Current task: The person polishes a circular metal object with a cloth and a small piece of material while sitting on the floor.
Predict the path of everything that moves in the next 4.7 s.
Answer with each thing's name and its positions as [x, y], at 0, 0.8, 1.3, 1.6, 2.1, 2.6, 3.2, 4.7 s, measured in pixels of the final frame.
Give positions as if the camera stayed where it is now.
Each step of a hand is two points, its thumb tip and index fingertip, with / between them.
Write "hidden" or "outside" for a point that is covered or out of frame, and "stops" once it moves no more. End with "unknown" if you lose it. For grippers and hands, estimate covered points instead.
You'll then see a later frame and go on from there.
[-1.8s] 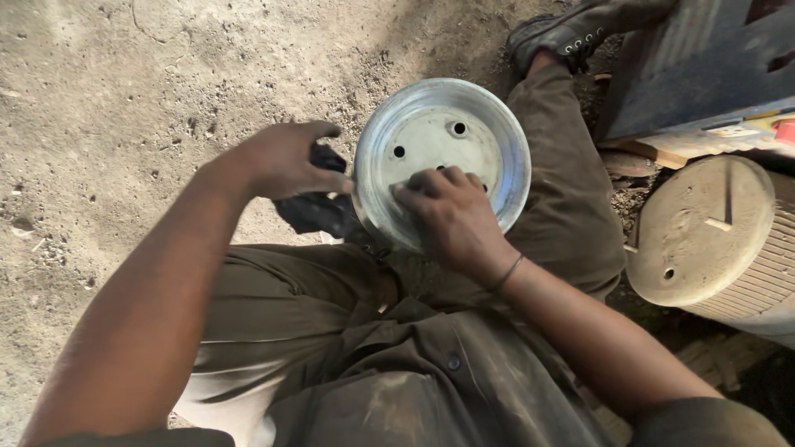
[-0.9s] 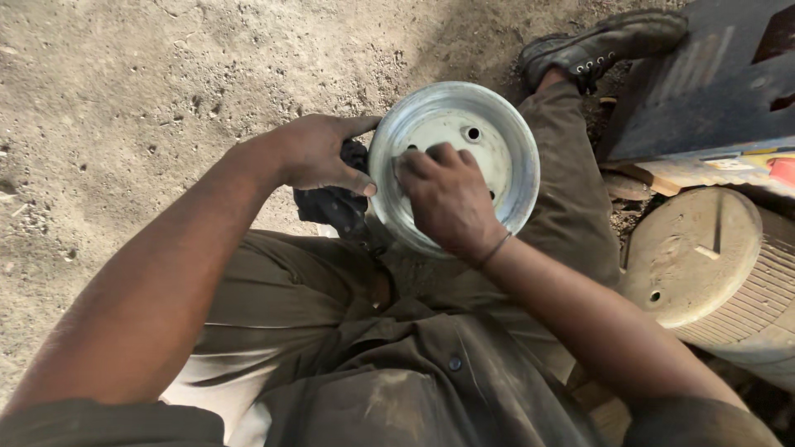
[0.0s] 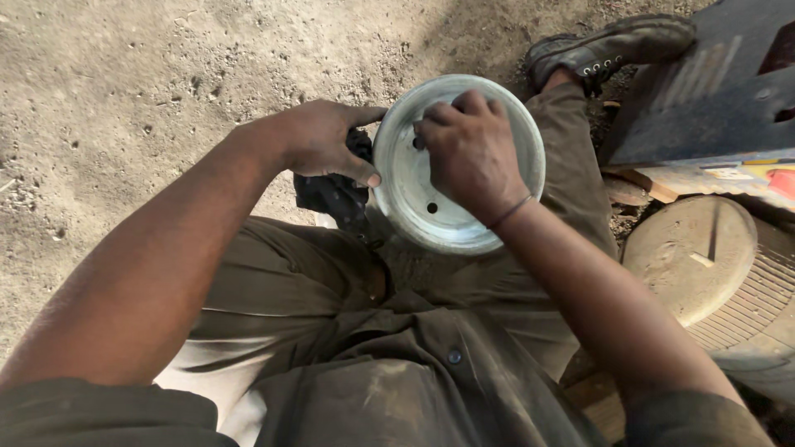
small dark piece of sandpaper: [421, 133] [431, 112] [411, 130] [414, 121] [412, 131] [409, 142] [421, 127] [427, 112]
right hand: [429, 157]/[419, 153] [424, 120]/[434, 115] [410, 130]/[420, 128] [410, 131]/[418, 130] [407, 137]/[414, 133] [408, 136]/[416, 135] [409, 140]/[417, 136] [408, 126]/[423, 125]

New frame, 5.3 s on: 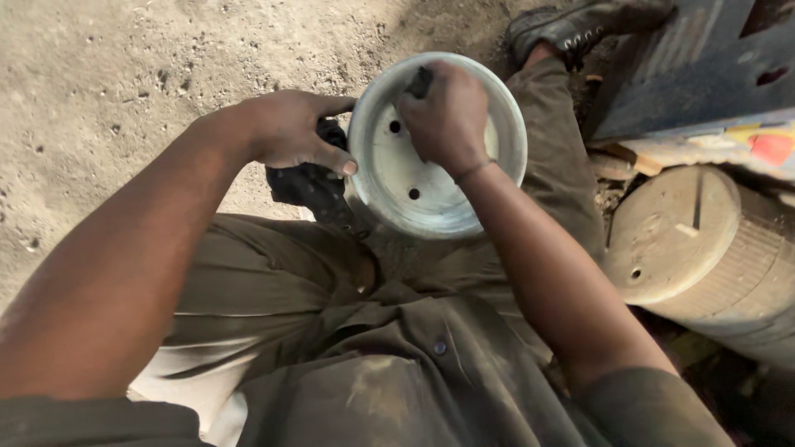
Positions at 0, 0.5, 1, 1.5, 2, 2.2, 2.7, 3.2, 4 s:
round metal drum with holes: [437, 145] [458, 139] [471, 140] [471, 139] [466, 142] [468, 143] [467, 141] [491, 111] [491, 111]
black cloth: [309, 184] [317, 173] [325, 171] [325, 173] [319, 174] [322, 179] [318, 178] [321, 152] [335, 95]
small dark piece of sandpaper: [420, 83] [394, 132] [401, 107] [401, 119] [409, 126] [435, 89] [395, 110] [416, 122] hidden
left hand: [349, 177]/[355, 98] [359, 166]/[361, 94] [361, 166]/[365, 95] [361, 166]/[361, 95] [359, 167]/[358, 95] [357, 173]/[355, 96] [353, 175]/[356, 96] [365, 123]/[353, 124] [345, 133]/[355, 120]
right hand: [395, 99]/[413, 94] [392, 145]/[398, 136] [402, 129]/[400, 116] [396, 132]/[396, 119] [395, 134]/[399, 116] [413, 103]/[424, 79] [400, 120]/[402, 91] [424, 133]/[425, 104] [418, 76]/[410, 78]

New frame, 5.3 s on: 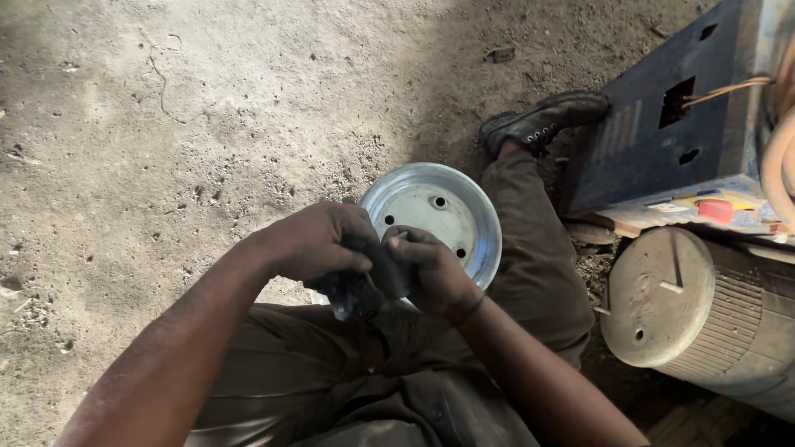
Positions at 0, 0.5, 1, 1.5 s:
black cloth: [347, 289] [338, 278] [312, 258] [341, 288]
small dark piece of sandpaper: [388, 267] [386, 268] [407, 239] [387, 245]
left hand: [366, 269]/[377, 258] [366, 261]/[363, 247] [359, 232]/[342, 239] [366, 250]/[379, 242]
right hand: [396, 239]/[385, 245] [394, 245]/[379, 251] [388, 261]/[398, 199] [372, 255]/[403, 213]

